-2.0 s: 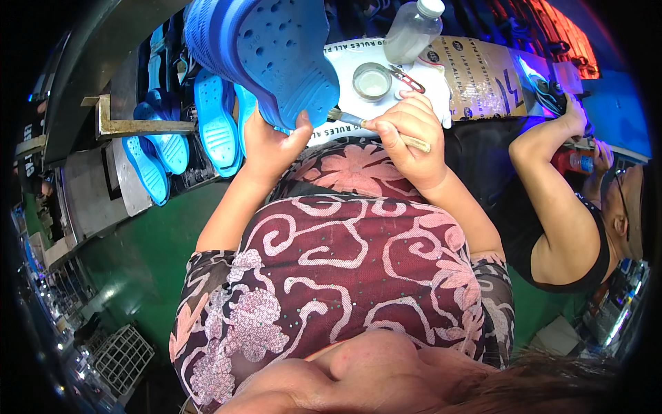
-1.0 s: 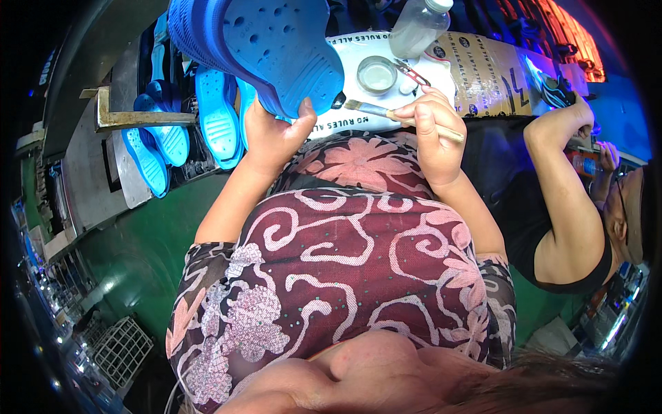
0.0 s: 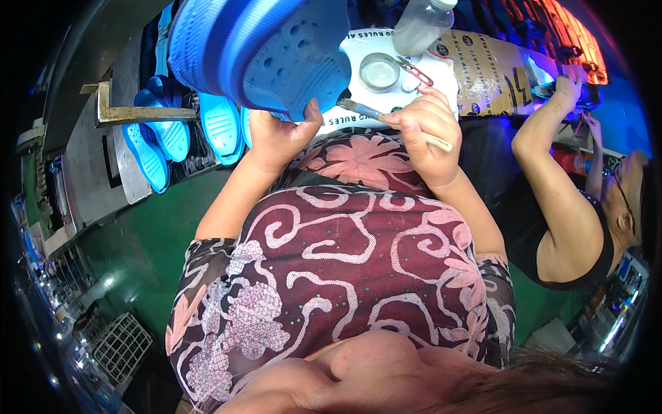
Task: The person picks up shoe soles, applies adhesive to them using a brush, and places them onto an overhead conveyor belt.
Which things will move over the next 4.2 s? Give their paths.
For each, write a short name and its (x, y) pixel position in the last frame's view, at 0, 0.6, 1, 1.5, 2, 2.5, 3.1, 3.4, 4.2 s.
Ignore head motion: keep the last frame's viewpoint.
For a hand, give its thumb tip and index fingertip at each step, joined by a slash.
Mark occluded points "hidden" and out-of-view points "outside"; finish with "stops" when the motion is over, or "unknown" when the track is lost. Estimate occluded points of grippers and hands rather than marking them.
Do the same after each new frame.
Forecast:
wooden-handled glue brush: (394, 123) (459, 110) (449, 113) (427, 98) (417, 106) (419, 103) (388, 106) (398, 106) (389, 115)
blue shoe sole: (277, 57) outside hidden hidden hidden hidden hidden hidden hidden
blue shoe sole: (246, 124) (246, 124) (246, 124) (246, 124) (234, 96) (244, 73) (259, 14) (254, 18) (253, 29)
left hand: (311, 100)/(308, 86) (350, 46)/(363, 1) unknown
right hand: (398, 117)/(393, 122) (484, 105)/(461, 108) (475, 107)/(449, 112) (448, 87)/(424, 94) (435, 92)/(411, 100) (442, 93)/(416, 97) (391, 95)/(385, 102) (399, 96)/(394, 103) (387, 110)/(386, 112)

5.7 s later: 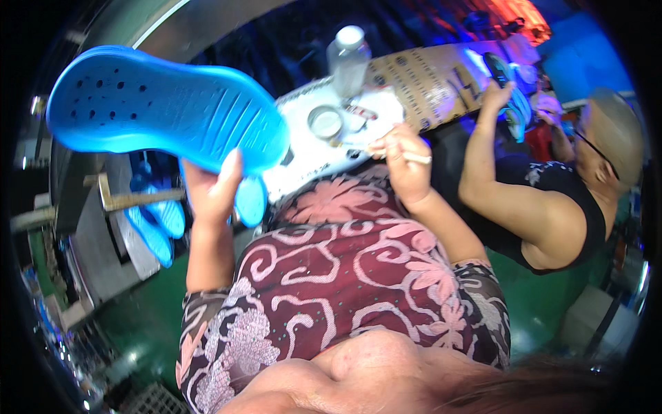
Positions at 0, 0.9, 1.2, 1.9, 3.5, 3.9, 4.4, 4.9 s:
wooden-handled glue brush: (389, 153) (382, 155) (365, 158) (350, 131) (345, 163) (341, 165) (343, 175) (342, 173)
blue shoe sole: (190, 184) (190, 184) (192, 196) (198, 190) (225, 148) (225, 153) stops
left hand: (237, 152)/(215, 122) (222, 112)/(219, 98) (195, 217)/(182, 205) (195, 212)/(199, 204) (272, 172)/(254, 153) (275, 176)/(259, 159) (279, 177)/(264, 160) (278, 178)/(266, 164)
right hand: (389, 139)/(377, 148) (389, 142)/(375, 151) (372, 144)/(359, 155) (342, 130)/(346, 130) (347, 150)/(342, 157) (344, 156)/(341, 161) (342, 165)/(341, 171) (343, 164)/(341, 170)

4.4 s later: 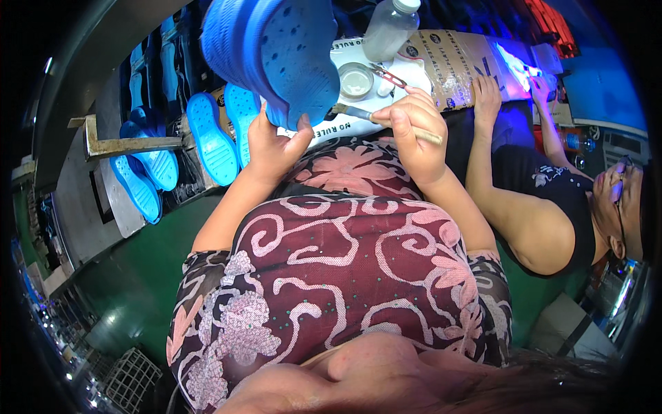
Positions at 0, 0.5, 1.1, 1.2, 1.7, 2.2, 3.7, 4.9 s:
wooden-handled glue brush: (388, 123) (385, 122) (384, 123) (388, 122) (392, 119) (396, 120) (389, 122) (420, 128)
right hand: (390, 111)/(384, 119) (390, 111)/(382, 119) (392, 110)/(382, 120) (398, 109)/(385, 119) (396, 105)/(388, 114) (394, 108)/(390, 115) (396, 109)/(387, 118) (434, 117)/(415, 123)

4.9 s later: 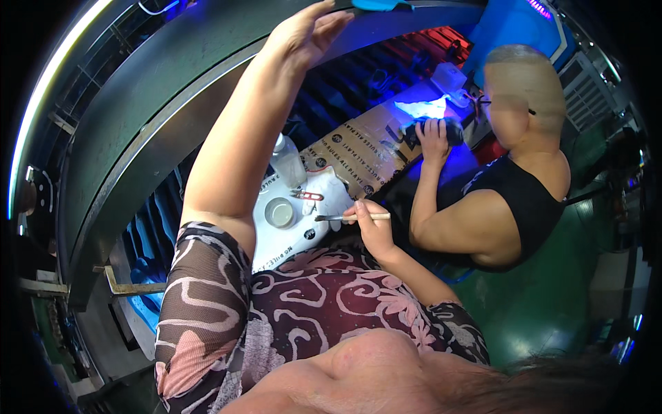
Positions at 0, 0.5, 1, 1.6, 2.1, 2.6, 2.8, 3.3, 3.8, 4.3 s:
wooden-handled glue brush: (352, 217) (340, 217) (338, 201) (302, 207) (304, 206) (309, 203) (313, 199) (298, 227) (294, 237) (294, 235)
blue shoe sole: (228, 250) (228, 250) (219, 264) (217, 261) (215, 251) (217, 251) (209, 247) (185, 234) (185, 232) (189, 232)
left hand: (324, 9)/(341, 14) (219, 241)/(211, 228) (222, 280)/(208, 270) (230, 284)/(230, 281) (225, 275)/(231, 273) (224, 273)/(230, 273) (226, 269)/(230, 263) (238, 246)/(230, 239) stops
right hand: (357, 204)/(348, 215) (343, 203)/(334, 214) (342, 185)/(333, 199) (295, 205)/(299, 205) (297, 202)/(300, 205) (303, 199)/(304, 202) (309, 192)/(306, 198) (298, 216)/(294, 223) (289, 231)/(291, 234) (289, 231)/(291, 233)

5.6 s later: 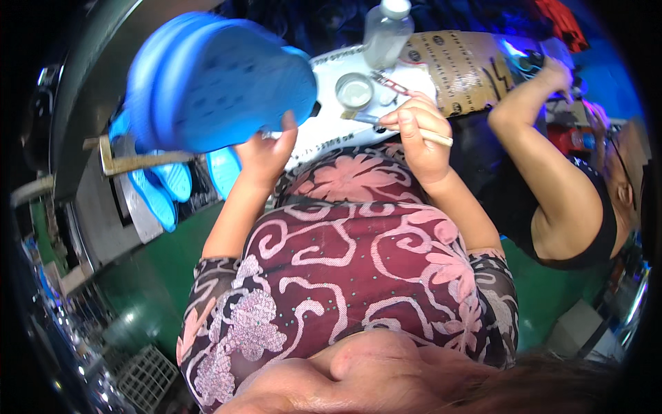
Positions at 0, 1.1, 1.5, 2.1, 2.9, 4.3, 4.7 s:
wooden-handled glue brush: (397, 127) (401, 120) (377, 117) (393, 120) (357, 133) (353, 133) (355, 127)
blue shoe sole: (223, 172) (223, 172) (201, 165) (217, 174) (224, 86) (233, 92) (227, 96)
left hand: (284, 112)/(272, 93) (217, 74)/(215, 62) (205, 184)/(193, 178) (215, 201)/(208, 194) (264, 132)/(246, 113) (278, 138)/(263, 121) (276, 135)/(262, 116)
right hand: (401, 111)/(391, 121) (408, 106)/(392, 115) (385, 103)/(371, 113) (403, 102)/(388, 116) (359, 115)/(354, 128) (348, 126)/(347, 133) (358, 116)/(350, 126)

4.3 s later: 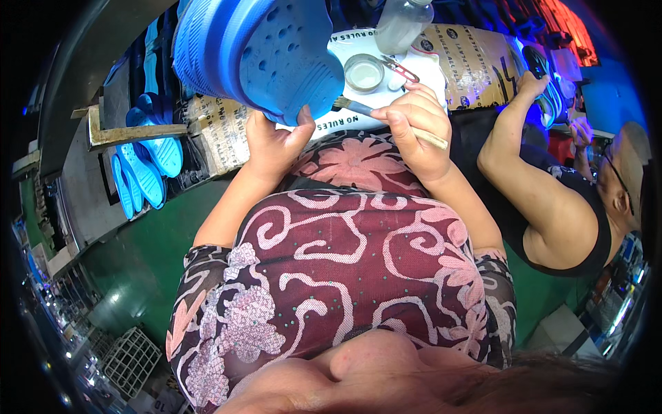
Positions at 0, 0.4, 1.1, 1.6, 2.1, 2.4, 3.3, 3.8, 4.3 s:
wooden-handled glue brush: (391, 120) (394, 114) (401, 111) (399, 122) (437, 114) (434, 121) (414, 112) stops
blue shoe sole: (274, 57) (268, 60) (284, 52) (288, 60) outside hidden hidden hidden hidden
blue shoe sole: (159, 145) (159, 145) (159, 145) (159, 145) (159, 145) (159, 145) (159, 145) (154, 162) (183, 220)
left hand: (306, 112)/(294, 93) (305, 109)/(294, 88) (305, 104)/(284, 77) (310, 108)/(294, 82) (292, 92)/(288, 34) unknown
right hand: (389, 113)/(384, 118) (399, 104)/(387, 112) (399, 101)/(395, 106) (399, 110)/(395, 115) (449, 102)/(432, 108) (448, 110)/(431, 117) (421, 99)/(405, 108) (431, 100)/(414, 110) (427, 96)/(411, 108)

